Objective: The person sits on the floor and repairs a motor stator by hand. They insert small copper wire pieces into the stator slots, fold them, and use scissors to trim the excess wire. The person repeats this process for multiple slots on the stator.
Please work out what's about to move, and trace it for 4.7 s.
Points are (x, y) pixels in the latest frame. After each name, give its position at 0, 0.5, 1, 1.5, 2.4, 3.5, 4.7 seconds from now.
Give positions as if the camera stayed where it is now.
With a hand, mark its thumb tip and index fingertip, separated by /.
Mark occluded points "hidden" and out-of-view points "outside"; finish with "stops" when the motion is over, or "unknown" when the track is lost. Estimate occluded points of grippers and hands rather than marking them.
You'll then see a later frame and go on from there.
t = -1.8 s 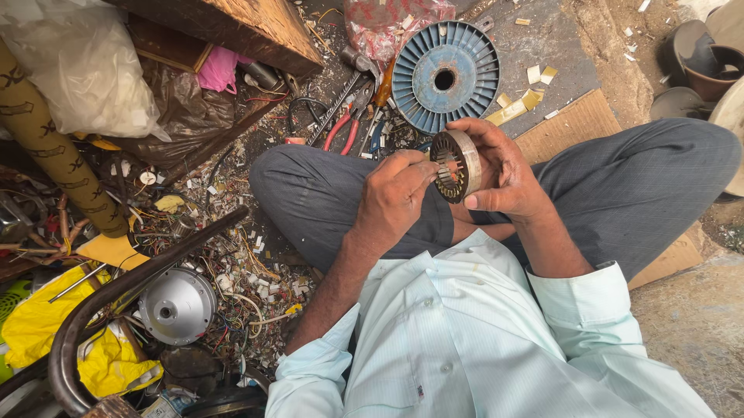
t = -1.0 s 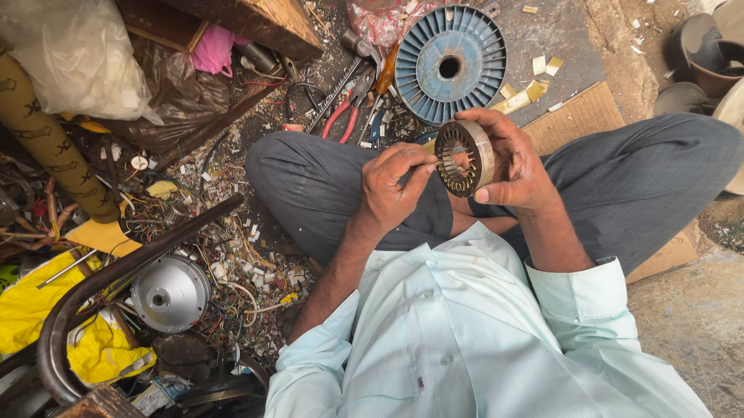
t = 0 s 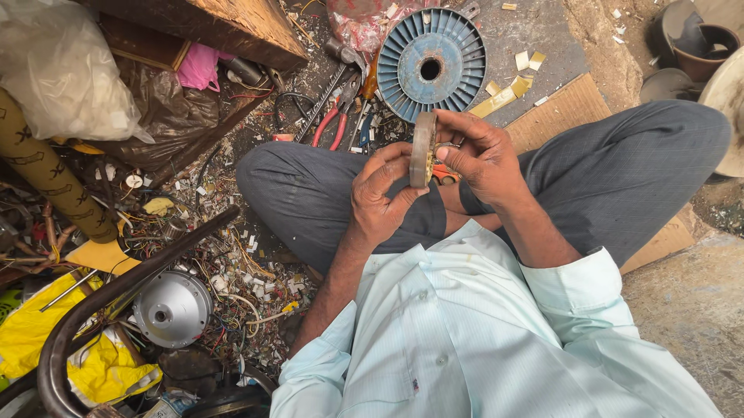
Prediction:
slotted metal motor stator: (423, 150) (437, 157) (442, 155) (447, 151) (450, 57) (419, 97) (419, 97)
small yellowish insulation piece: hidden hidden hidden hidden hidden (442, 180) (434, 194)
left hand: (428, 187)/(420, 165) (431, 188)/(431, 169) (416, 156)/(412, 150) (443, 194)/(412, 136) (459, 104)/(442, 19) (436, 185)/(437, 166) (429, 197)/(430, 187)
right hand: (439, 156)/(437, 117) (445, 151)/(441, 118) (436, 146)/(434, 117) (440, 146)/(438, 117) (532, 89)/(529, 75) (455, 178)/(448, 168) (442, 194)/(439, 188)

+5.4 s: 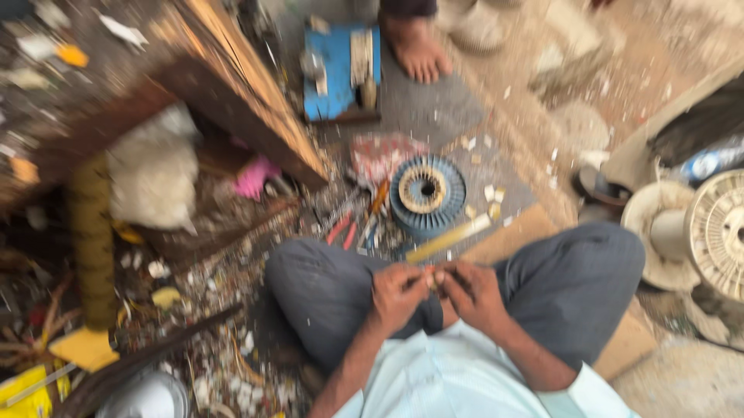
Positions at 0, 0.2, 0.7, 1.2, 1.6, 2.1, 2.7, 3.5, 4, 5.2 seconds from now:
small yellowish insulation piece: (431, 278) (434, 283) (437, 272) (439, 273) (439, 269) (441, 266) (442, 269) (444, 268) (443, 266) (434, 267)
left hand: (430, 279)/(425, 276) (430, 282)/(429, 279) (431, 269)/(432, 268) (431, 270)/(435, 265) (432, 268)/(437, 263) (438, 266)/(437, 262) (436, 269)/(436, 266) (440, 267)/(438, 264) (443, 273)/(434, 268) (428, 263)/(432, 264)

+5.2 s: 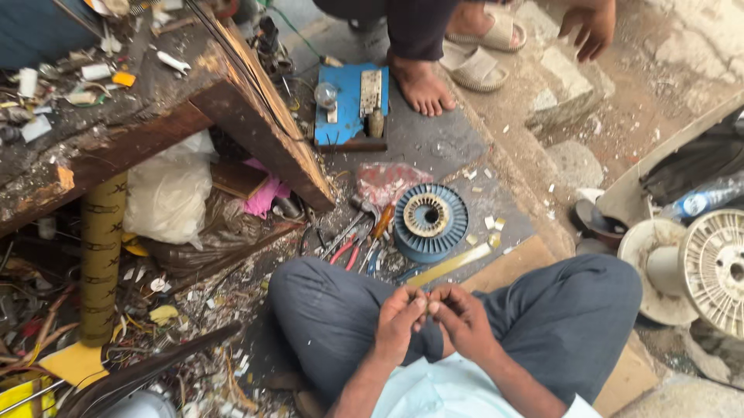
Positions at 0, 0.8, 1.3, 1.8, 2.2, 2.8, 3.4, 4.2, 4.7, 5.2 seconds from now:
slotted metal motor stator: (427, 215) (427, 215) (427, 215) (427, 215) (427, 215) (427, 215) (427, 215) (427, 215) (418, 213) (429, 260)
small yellowish insulation piece: (427, 303) hidden hidden hidden (463, 369) (409, 299) (415, 296) (402, 284) (384, 277) (404, 265)
left hand: (421, 300)/(425, 300) (451, 344)/(447, 340) (478, 415)/(475, 413) (474, 414)/(474, 412) (441, 380)/(442, 379) (403, 300)/(400, 296) (408, 304)/(409, 295) (398, 288)/(397, 278) (381, 280)/(378, 273) (400, 265)/(397, 258)
right hand: (434, 302)/(432, 300) (471, 350)/(465, 335) outside/(471, 414) outside/(462, 405) (453, 363)/(455, 352) (415, 300)/(416, 294) (426, 299)/(424, 294) (414, 285)/(418, 266) (405, 231)/(422, 193) (450, 248)/(418, 243)

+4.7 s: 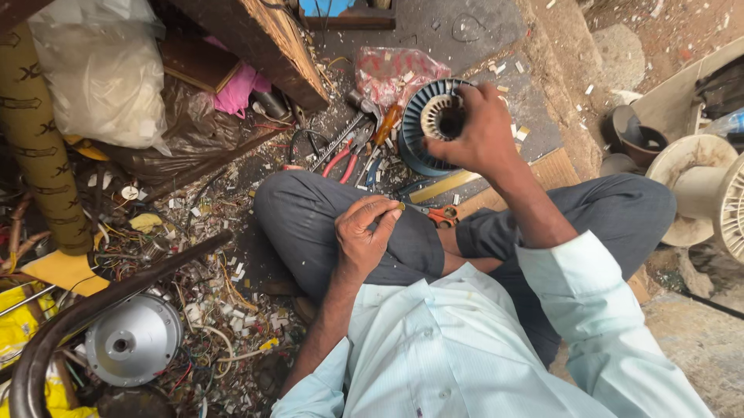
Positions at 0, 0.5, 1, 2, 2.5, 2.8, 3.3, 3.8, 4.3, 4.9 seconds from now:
slotted metal motor stator: (446, 118) (455, 181) (450, 184) (451, 189) (454, 189) (454, 190) (451, 191) (430, 176) (437, 179) (445, 117)
small yellowish insulation piece: (401, 207) (428, 198) (433, 195) (426, 196) (430, 196) (433, 195) (430, 194) hidden hidden hidden
left hand: (397, 210)/(394, 201) (422, 197)/(420, 190) (426, 197)/(427, 187) (419, 199)/(416, 193) (424, 196)/(421, 191) (426, 196)/(423, 191) (421, 196)/(421, 190) (436, 210)/(427, 176) (447, 211)/(439, 182) (441, 144)/(437, 121)
right hand: (430, 146)/(459, 94) (488, 178)/(445, 164) (476, 193)/(437, 162) (478, 205)/(439, 161) (484, 206)/(440, 162) (483, 207)/(439, 165) (476, 207)/(439, 162) (450, 180)/(447, 154) (450, 181)/(453, 154) (583, 144)/(615, 114)

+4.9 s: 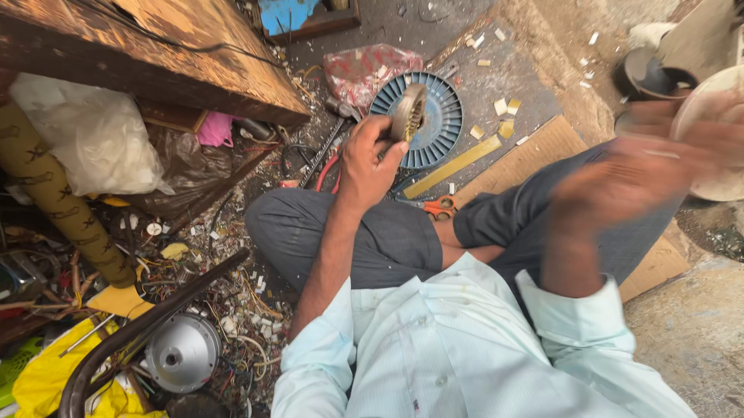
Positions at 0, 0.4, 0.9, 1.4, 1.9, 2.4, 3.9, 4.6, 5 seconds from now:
small yellowish insulation piece: hidden hidden hidden hidden hidden (447, 217) (422, 224) (423, 232) (423, 224)
left hand: (402, 145)/(393, 123) (404, 135)/(399, 109) (414, 141)/(398, 104) (363, 175)/(343, 145) (360, 210)/(348, 193) (430, 218)/(438, 210) (417, 223)/(414, 220) stops
right hand: (548, 131)/(583, 91) (550, 110)/(568, 82) (505, 130)/(509, 122) (509, 130)/(510, 121) (505, 132)/(512, 120) (454, 209)/(454, 204) (427, 222)/(426, 219) stops

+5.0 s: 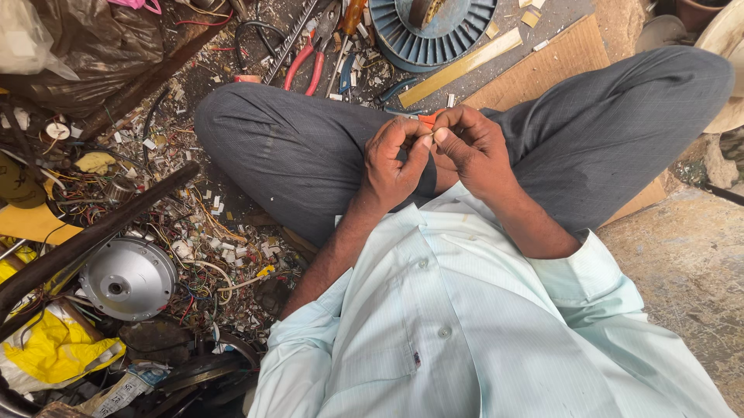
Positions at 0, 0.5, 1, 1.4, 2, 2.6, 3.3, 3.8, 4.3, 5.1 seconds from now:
left hand: (427, 137)/(422, 134) (417, 129)/(417, 126) (413, 135)/(416, 123) (420, 140)/(419, 131) (419, 139)/(420, 136) (422, 137)/(421, 134) (426, 135)/(422, 128) (418, 130)/(420, 127) stops
right hand: (438, 133)/(436, 131) (430, 138)/(428, 138) (428, 147)/(429, 140) (433, 136)/(430, 132) (433, 139)/(428, 135) (433, 134)/(429, 134) (436, 128)/(433, 126) (429, 133)/(432, 129) (434, 135)/(433, 131) (436, 126)/(432, 126)

